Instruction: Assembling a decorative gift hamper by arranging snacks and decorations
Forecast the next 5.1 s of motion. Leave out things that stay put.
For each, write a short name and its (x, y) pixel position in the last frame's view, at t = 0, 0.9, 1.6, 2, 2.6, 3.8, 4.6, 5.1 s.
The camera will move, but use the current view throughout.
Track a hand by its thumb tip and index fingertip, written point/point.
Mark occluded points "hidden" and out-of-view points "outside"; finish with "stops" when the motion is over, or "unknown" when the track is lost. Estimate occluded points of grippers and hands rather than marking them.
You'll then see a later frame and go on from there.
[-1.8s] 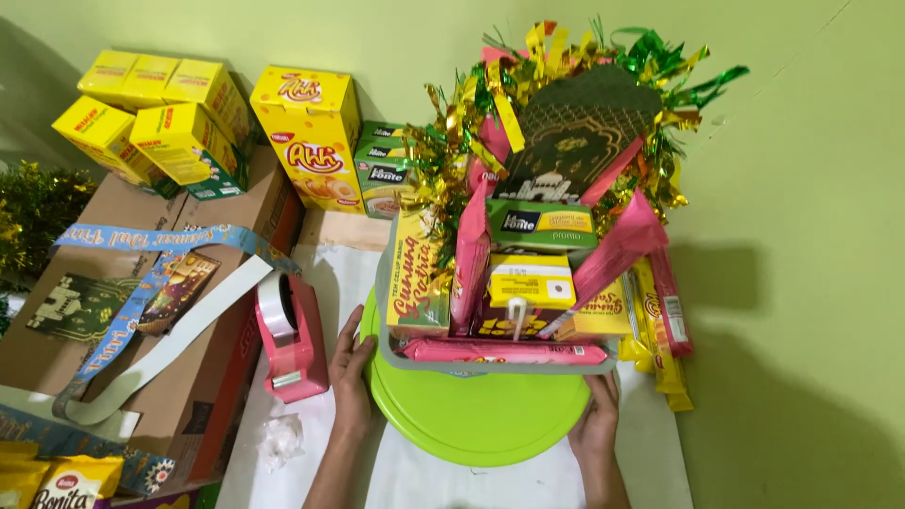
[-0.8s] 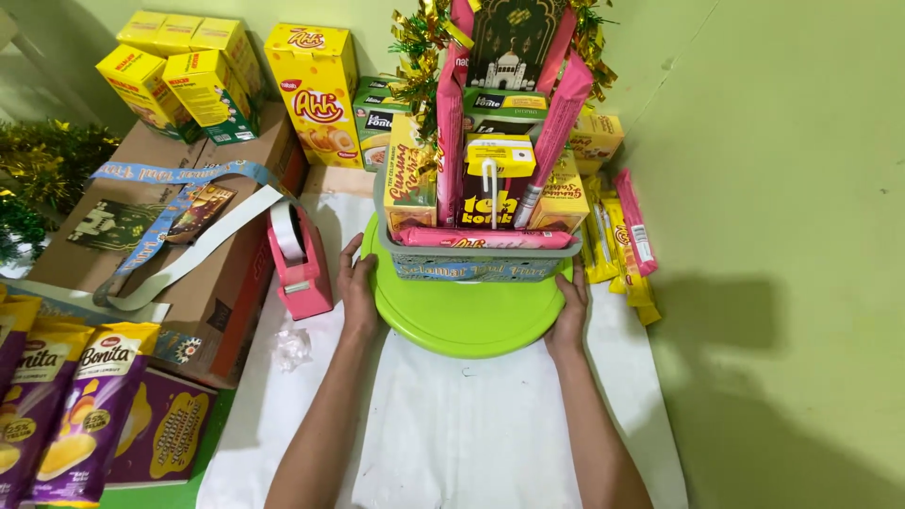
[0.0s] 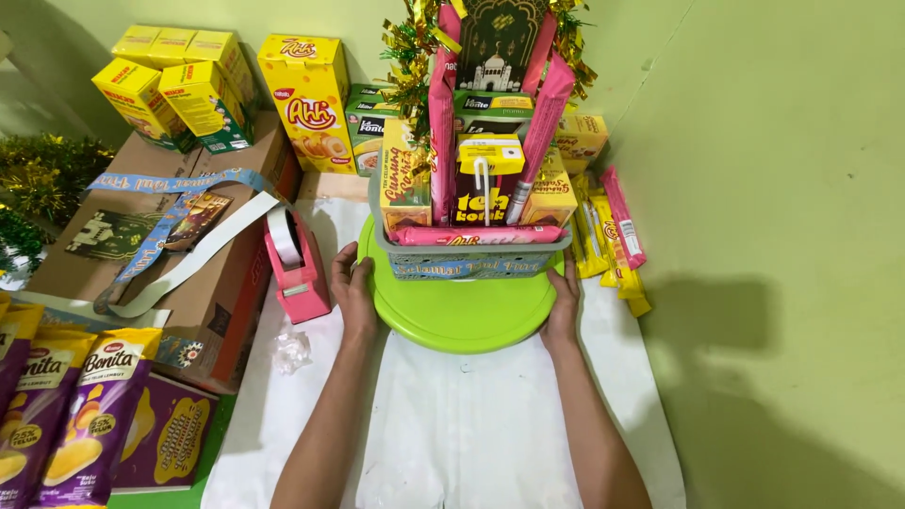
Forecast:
gray gift basket filled with snacks and tinsel: (481, 180) (481, 180) (481, 180) (483, 174) (481, 175) (484, 160) (487, 159) (484, 166)
left hand: (366, 257)/(354, 245) (368, 261)/(356, 246) (362, 172)/(360, 176) (385, 168)/(392, 178) (384, 162)/(396, 202) (372, 142)/(389, 191) (372, 155)/(383, 193) (378, 163)/(386, 205)
right hand: (553, 266)/(562, 245) (550, 267)/(566, 250) (577, 180)/(570, 176) (562, 184)/(544, 186) (560, 181)/(538, 186) (562, 179)/(544, 184) (559, 191)/(542, 191) (555, 189)/(540, 191)

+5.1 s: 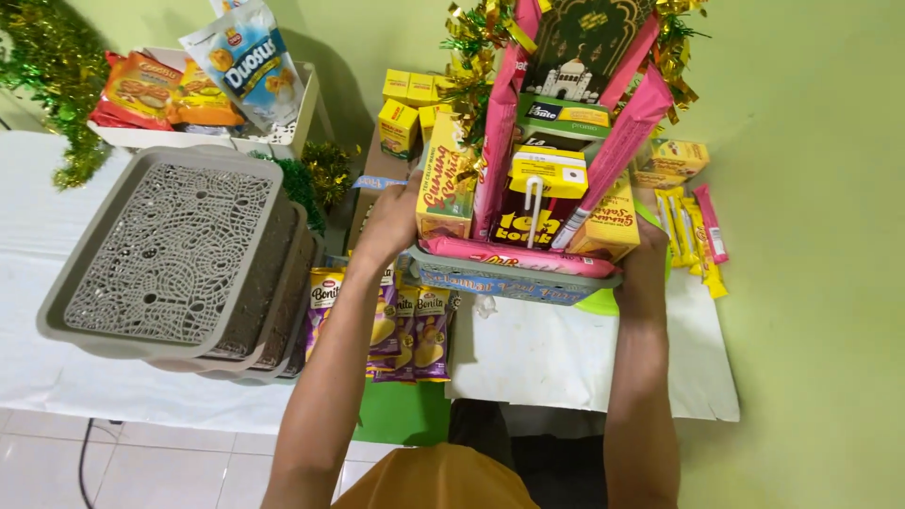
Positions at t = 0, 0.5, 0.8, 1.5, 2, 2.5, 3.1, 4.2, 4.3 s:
gray gift basket filled with snacks and tinsel: (537, 181) (541, 175) (536, 175) (545, 191) (529, 212) (525, 210) (533, 205) (365, 179) (304, 196)
left hand: (425, 171)/(428, 213) (430, 170)/(436, 207) (440, 175)/(444, 199) (443, 187)/(444, 201) (438, 200)/(439, 212) (428, 196)/(449, 203) (450, 183)/(459, 203) (258, 164)/(290, 219) (201, 169)/(238, 222)
right hand: (614, 214)/(597, 214) (623, 216)/(604, 216) (608, 222)/(605, 228) (593, 230)/(588, 228) (614, 235)/(605, 224) (608, 225)/(610, 224) (607, 212)/(600, 223) (479, 228)/(462, 232) (426, 240)/(414, 243)

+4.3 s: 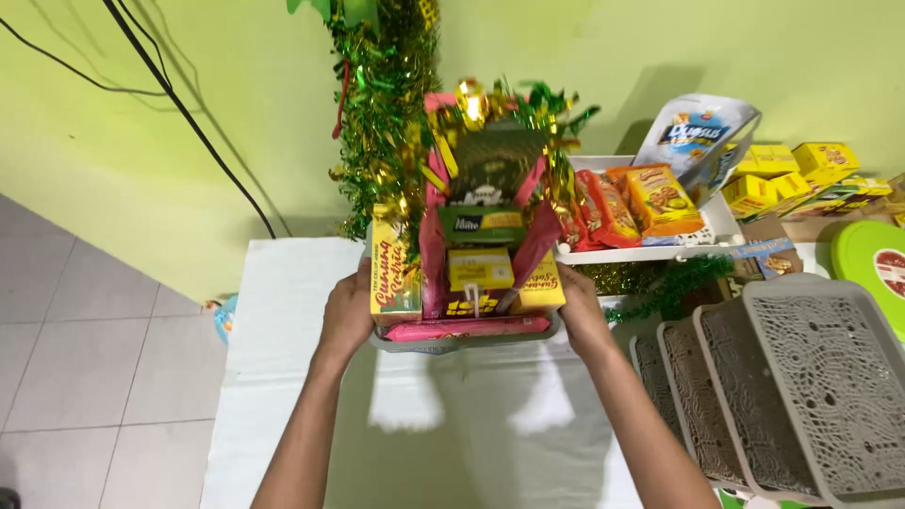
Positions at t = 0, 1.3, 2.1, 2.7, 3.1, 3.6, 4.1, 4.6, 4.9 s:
gray gift basket filled with snacks and tinsel: (472, 257) (182, 331) (120, 339) (120, 339) (120, 339) (120, 339) (120, 339) hidden hidden
left hand: (372, 255)/(393, 290) (95, 335)/(128, 363) outside/(49, 350) outside outside (642, 184)/(609, 71) outside outside/(875, 137) outside/(861, 139)
right hand: (548, 263)/(531, 267) (302, 330)/(299, 329) (259, 332)/(268, 329) outside outside/(0, 56) (685, 207)/(720, 132) outside outside outside/(900, 179)

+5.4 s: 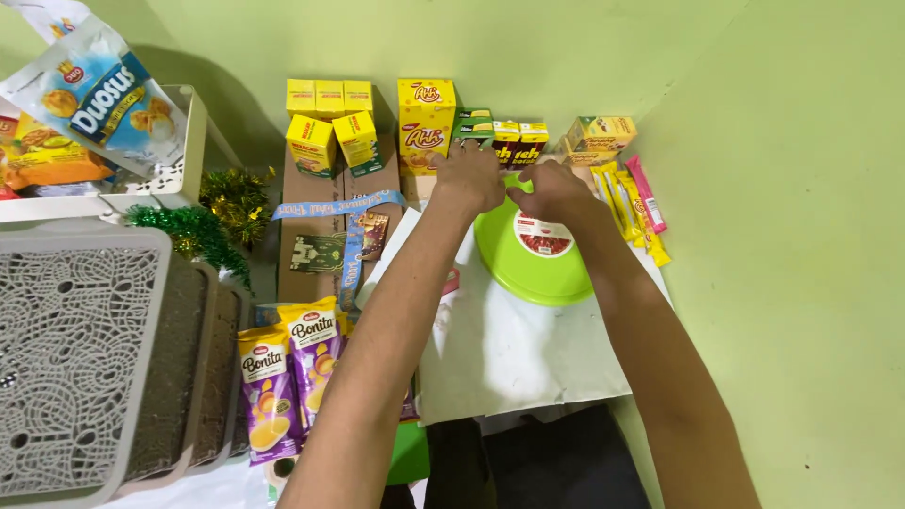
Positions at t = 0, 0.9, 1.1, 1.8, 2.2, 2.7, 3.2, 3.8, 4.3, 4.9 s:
left hand: (500, 179)/(485, 164) (535, 192)/(537, 181) (542, 190)/(545, 181) (539, 189)/(541, 184) (539, 190)/(538, 187) (543, 187)/(540, 184) stops
right hand: (511, 191)/(521, 180) (537, 194)/(537, 191) (544, 188)/(545, 188) (534, 199)/(536, 194) stops

